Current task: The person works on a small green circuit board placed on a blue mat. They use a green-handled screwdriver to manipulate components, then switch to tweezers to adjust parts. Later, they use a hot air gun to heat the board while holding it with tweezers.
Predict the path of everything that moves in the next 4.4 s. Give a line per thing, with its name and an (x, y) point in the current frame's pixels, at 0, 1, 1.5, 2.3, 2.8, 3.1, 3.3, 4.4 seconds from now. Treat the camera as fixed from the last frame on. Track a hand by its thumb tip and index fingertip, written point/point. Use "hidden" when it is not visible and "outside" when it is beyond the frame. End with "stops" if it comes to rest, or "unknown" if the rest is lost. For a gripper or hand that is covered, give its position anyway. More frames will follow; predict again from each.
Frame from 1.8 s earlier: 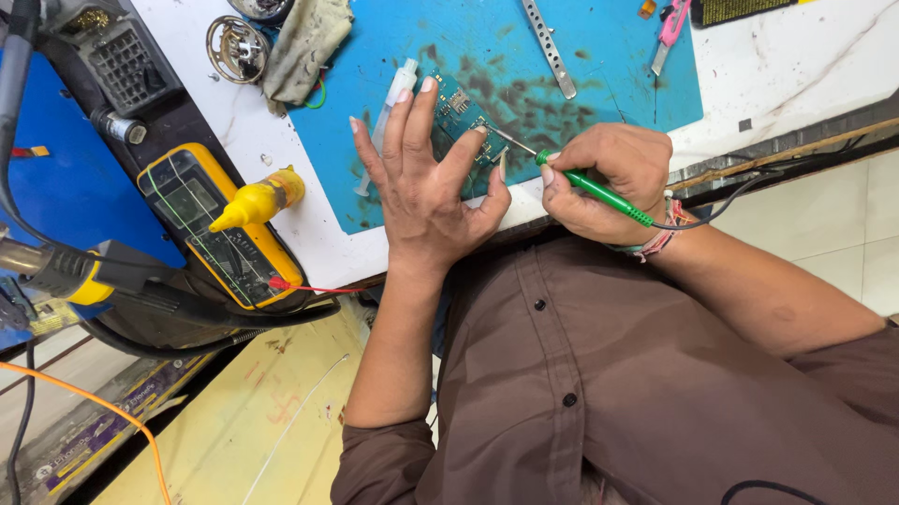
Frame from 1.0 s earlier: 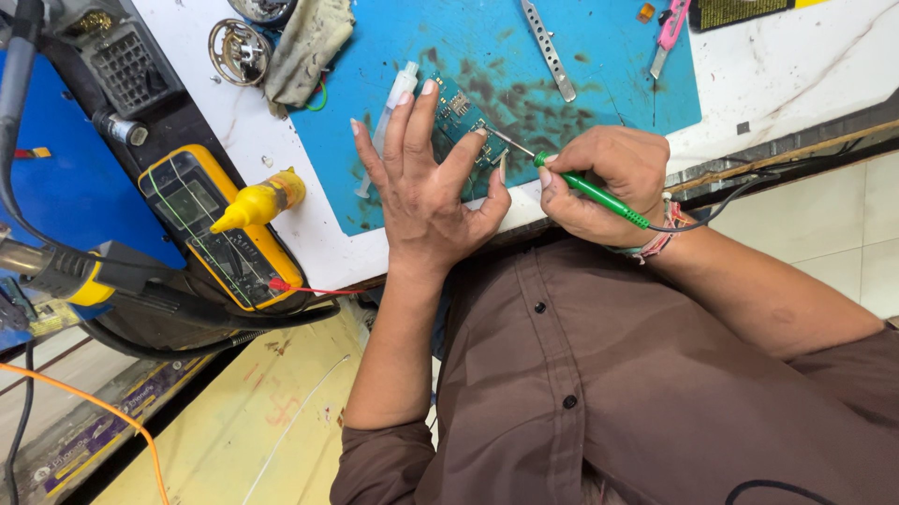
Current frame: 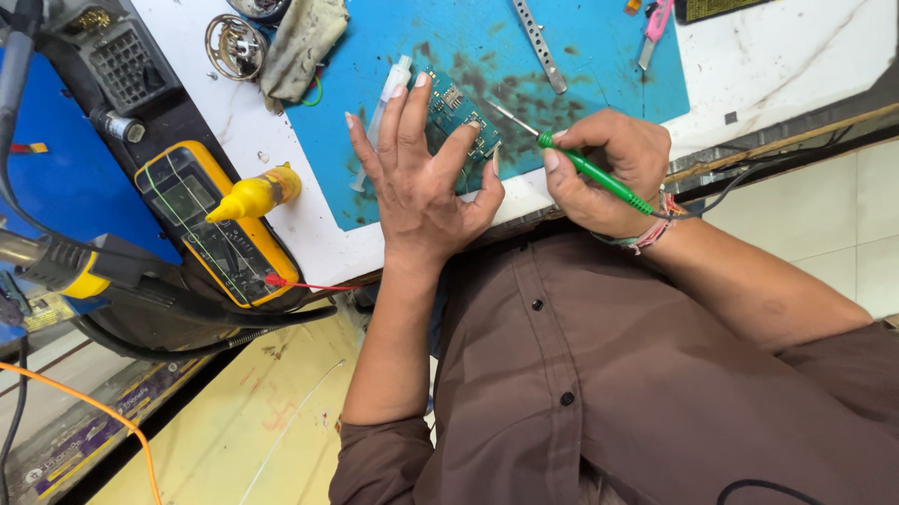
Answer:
small green circuit board: (459, 128) (456, 167) (451, 165) (435, 205) stops
white and red toothbrush: hidden outside outside outside (642, 43) (524, 229) (531, 237) (543, 258)
yellow squeeze bottle: (257, 194) (257, 194) (257, 194) (257, 194) (257, 194) (276, 205) (315, 193) (330, 197)
clear plastic syringe: (381, 115) (381, 115) (381, 115) (395, 109) (314, 92) stops
left hand: (492, 163)/(475, 129) (491, 167)/(473, 134) (493, 162)/(473, 127) (468, 166)/(451, 144) (378, 247)/(290, 255) (309, 201)/(255, 195) (327, 204)/(290, 180) (333, 188)/(322, 179)

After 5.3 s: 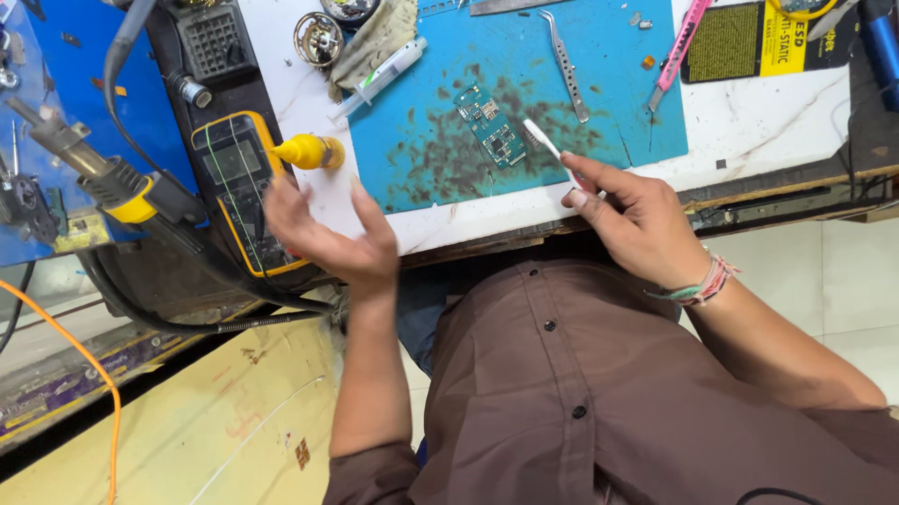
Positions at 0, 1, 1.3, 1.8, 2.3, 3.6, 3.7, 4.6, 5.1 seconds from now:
small green circuit board: (492, 126) (491, 108) (492, 109) (492, 106) (493, 107) (494, 116) (497, 114) (513, 114) (524, 116)
white and red toothbrush: (576, 174) (547, 152) (544, 155) (544, 150) (562, 161) (652, 62) (675, 38) (637, 17) (637, 17)
curved metal tweezers: (566, 67) (566, 67) (566, 67) (566, 67) (566, 67) (566, 67) (566, 67) (639, 106) (629, 111)
left hand: (360, 186)/(290, 186) (520, 171)/(509, 140) (519, 173)/(508, 139) (522, 169)/(509, 136) (520, 165)/(507, 131) (515, 172)/(503, 140) (516, 172)/(505, 141) (504, 156)/(497, 72) (523, 153)/(510, 108)
right hand: (578, 201)/(568, 159) (561, 184)/(533, 143) (563, 183)/(532, 146) (566, 186)/(538, 140) (578, 184)/(546, 146) (646, 102)/(639, 59) (654, 67)/(651, 28) (597, 95)/(602, 84) (591, 111)/(597, 104)

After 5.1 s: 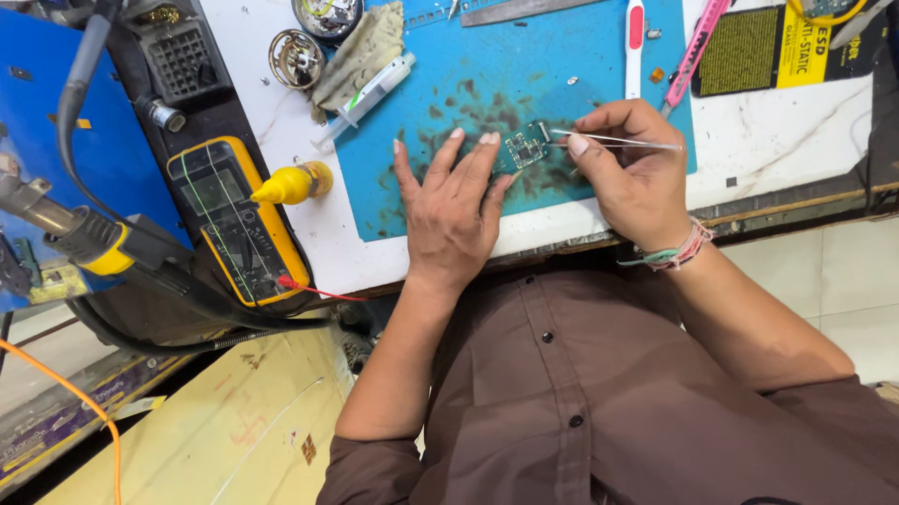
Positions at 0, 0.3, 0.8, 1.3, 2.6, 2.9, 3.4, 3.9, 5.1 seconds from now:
small green circuit board: (508, 154) (506, 159) (513, 153) (514, 152) (480, 198) (480, 198) (493, 151) (509, 147) (503, 147)
curved metal tweezers: (618, 140) (609, 127) (594, 134) (592, 136) (589, 263) (653, 236) (615, 115) (613, 111) (592, 132)
left hand: (506, 181)/(493, 136) (510, 181)/(498, 167) (509, 178)/(497, 169) (508, 180)/(499, 176) (519, 278)/(513, 272) (467, 218)/(438, 186) (484, 185)/(478, 141) (481, 182)/(494, 142) (499, 169)/(492, 145)
right hand: (579, 140)/(584, 131) (574, 133)/(585, 120) (564, 142)/(580, 133) (562, 144)/(577, 136) (578, 247)/(576, 236) (631, 219)/(622, 198) (584, 121)/(590, 87) (585, 108)/(594, 79) (559, 134)/(568, 126)

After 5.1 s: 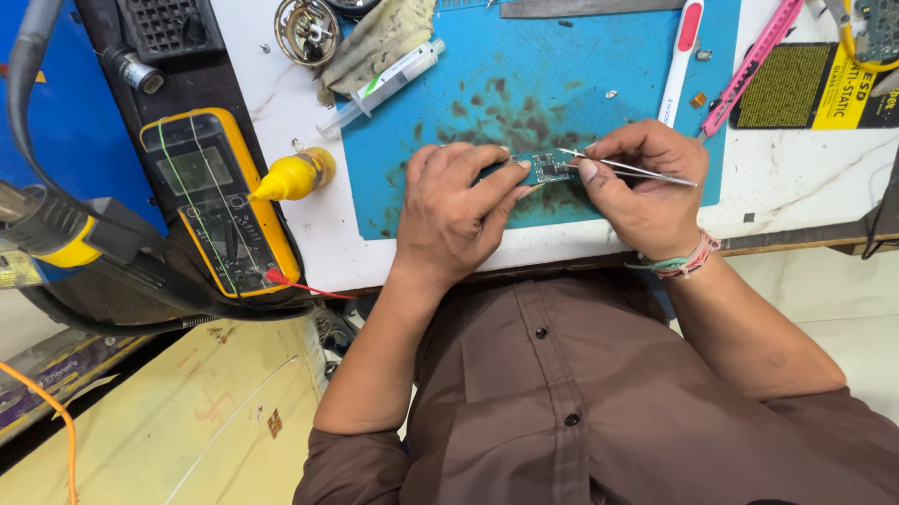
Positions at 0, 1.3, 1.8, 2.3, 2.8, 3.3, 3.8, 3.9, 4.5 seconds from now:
small green circuit board: (534, 170) (537, 172) (535, 175) (528, 161) (535, 157) (535, 149) stops
curved metal tweezers: (628, 168) (623, 174) (624, 168) (627, 174) (601, 163) (595, 157) stops
left hand: (526, 191)/(523, 167) (527, 194)/(525, 173) (529, 202)/(519, 175) (548, 212)/(516, 151) (544, 200)/(524, 159) (543, 194)/(525, 153) stops
right hand: (587, 160)/(596, 152) (580, 166)/(590, 161) (594, 158)/(603, 145) (592, 171)/(608, 145) (569, 151)/(577, 139) (561, 149)/(570, 139) stops

